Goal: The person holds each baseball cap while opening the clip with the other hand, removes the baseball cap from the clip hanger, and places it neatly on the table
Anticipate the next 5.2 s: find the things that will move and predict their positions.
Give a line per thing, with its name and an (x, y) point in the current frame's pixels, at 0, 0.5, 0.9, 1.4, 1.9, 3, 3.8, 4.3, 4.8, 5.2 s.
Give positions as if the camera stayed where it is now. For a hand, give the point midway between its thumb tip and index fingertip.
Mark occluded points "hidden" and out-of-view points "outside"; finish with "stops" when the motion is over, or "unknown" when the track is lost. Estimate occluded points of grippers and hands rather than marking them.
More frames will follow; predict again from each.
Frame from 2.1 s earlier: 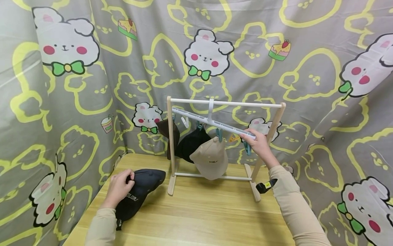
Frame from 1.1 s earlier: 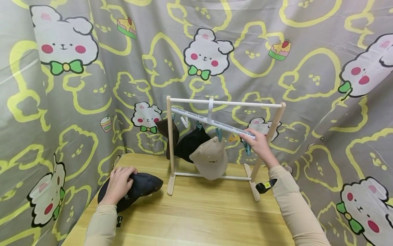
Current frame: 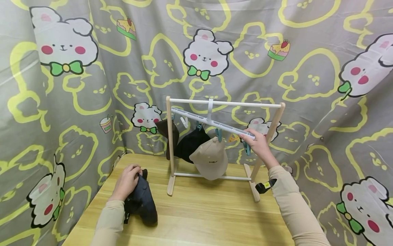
navy baseball cap: (139, 197) (139, 198) (138, 200) (135, 205) (134, 206) (133, 205) (129, 201) (126, 199) (124, 196) (124, 196)
left hand: (139, 174) (138, 175) (140, 174) (146, 177) (149, 181) (153, 191) unknown

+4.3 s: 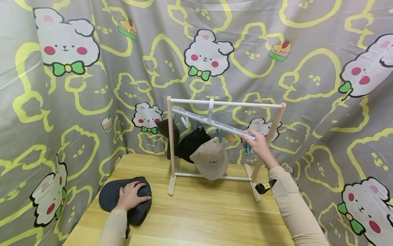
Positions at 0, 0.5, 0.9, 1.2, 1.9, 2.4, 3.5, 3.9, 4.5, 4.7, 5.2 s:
left hand: (147, 192) (144, 190) (144, 190) (144, 190) (147, 188) (151, 185) (170, 174) (177, 171) (184, 167) (187, 167) (195, 168)

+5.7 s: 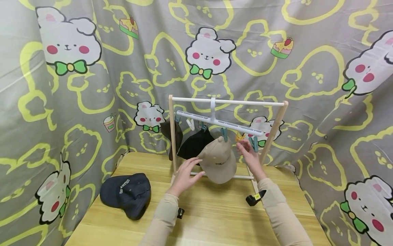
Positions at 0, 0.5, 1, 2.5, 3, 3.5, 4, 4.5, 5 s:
left hand: (203, 168) (206, 169) (210, 168) (214, 166) (213, 160) (215, 155) (217, 152) stops
right hand: (239, 144) (235, 141) (234, 136) (228, 133) stops

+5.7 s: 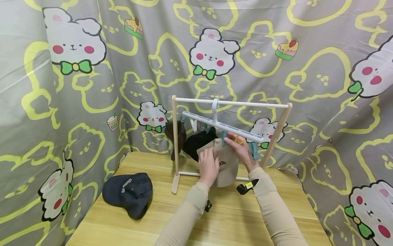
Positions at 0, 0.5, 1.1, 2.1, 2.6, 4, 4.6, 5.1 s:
beige baseball cap: (219, 163) (216, 164) (214, 165) (208, 169) (209, 167) (207, 168) (206, 170) (202, 171)
left hand: (217, 153) (215, 154) (214, 154) (210, 160) (209, 159) (207, 160) (205, 162) (202, 163)

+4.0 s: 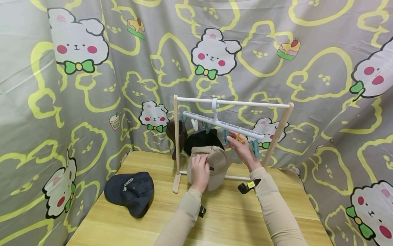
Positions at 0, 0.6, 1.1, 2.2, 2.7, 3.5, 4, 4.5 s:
beige baseball cap: (208, 167) (207, 169) (204, 170) (193, 172) (189, 174) (183, 177) (179, 177) (174, 179)
left hand: (208, 159) (206, 161) (203, 162) (194, 164) (192, 167) (188, 169) (185, 170) (182, 171)

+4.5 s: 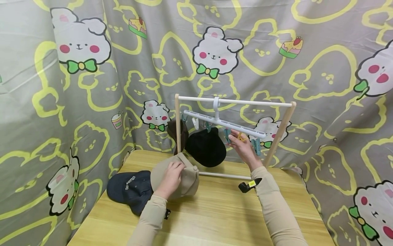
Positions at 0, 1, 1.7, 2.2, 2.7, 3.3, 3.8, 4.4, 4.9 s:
beige baseball cap: (176, 178) (169, 182) (164, 188) (163, 191) stops
left hand: (183, 170) (179, 174) (176, 180) (176, 181) (175, 179) (174, 179) (177, 181) (182, 183) (183, 185)

